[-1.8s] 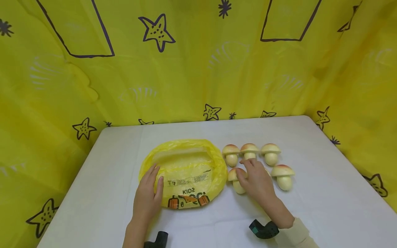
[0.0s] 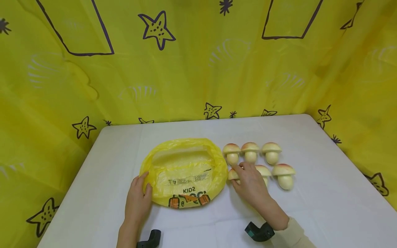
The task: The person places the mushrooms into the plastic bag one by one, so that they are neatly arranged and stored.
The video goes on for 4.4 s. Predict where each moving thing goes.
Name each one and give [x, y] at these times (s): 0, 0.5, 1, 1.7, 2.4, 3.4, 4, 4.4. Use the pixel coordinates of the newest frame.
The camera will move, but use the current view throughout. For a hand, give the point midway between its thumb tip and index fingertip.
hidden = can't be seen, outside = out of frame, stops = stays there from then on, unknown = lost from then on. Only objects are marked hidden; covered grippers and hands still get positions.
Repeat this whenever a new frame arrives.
cream toy mushroom with reddish cap: [238, 179] [238, 179] [237, 179] [238, 177] [236, 165] [216, 162] [200, 164] [190, 163]
right hand: [236, 174] [235, 175] [236, 176] [237, 173] [236, 161] [215, 157] [199, 160] [188, 160]

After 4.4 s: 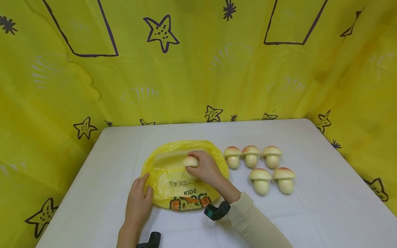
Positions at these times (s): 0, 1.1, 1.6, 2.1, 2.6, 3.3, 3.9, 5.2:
cream toy mushroom with reddish cap: [192, 165] [175, 164] [170, 166] [168, 165] stops
right hand: [190, 162] [173, 160] [168, 161] [165, 161] [165, 161] [166, 159] [175, 158] [198, 155]

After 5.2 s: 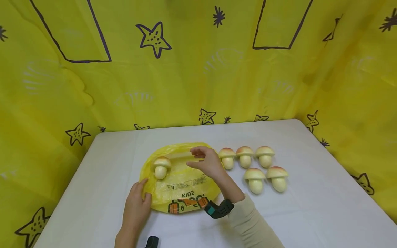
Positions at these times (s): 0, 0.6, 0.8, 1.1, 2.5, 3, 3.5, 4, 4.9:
right hand: [192, 157] [212, 154] [220, 153] [228, 153] [258, 160] [258, 166] [255, 170] [252, 175] [252, 175]

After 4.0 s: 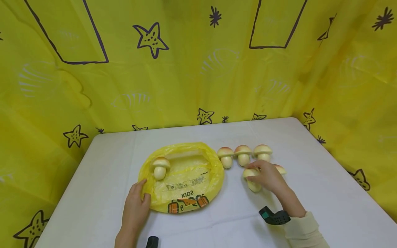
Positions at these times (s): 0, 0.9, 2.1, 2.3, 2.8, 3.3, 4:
cream toy mushroom with reddish cap: [254, 179] [252, 179] [252, 179] [252, 179] [252, 177] [252, 176] [245, 173]
right hand: [251, 174] [250, 173] [249, 173] [250, 173] [250, 172] [250, 170] [243, 168]

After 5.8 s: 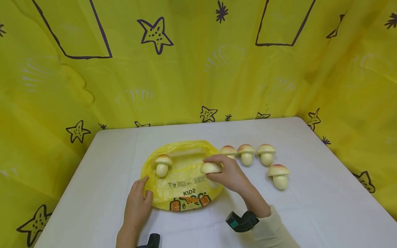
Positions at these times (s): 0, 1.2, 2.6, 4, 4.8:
cream toy mushroom with reddish cap: [212, 172] [190, 164] [183, 165] stops
right hand: [208, 169] [187, 160] [179, 161] [177, 158] [182, 157]

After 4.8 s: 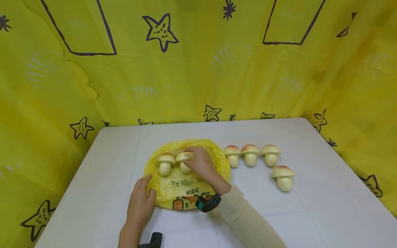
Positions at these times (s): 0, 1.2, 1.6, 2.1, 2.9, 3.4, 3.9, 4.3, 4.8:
right hand: [186, 156] [203, 154] [211, 154] [223, 155] [245, 152] [260, 152] [268, 153] [275, 158] [283, 164]

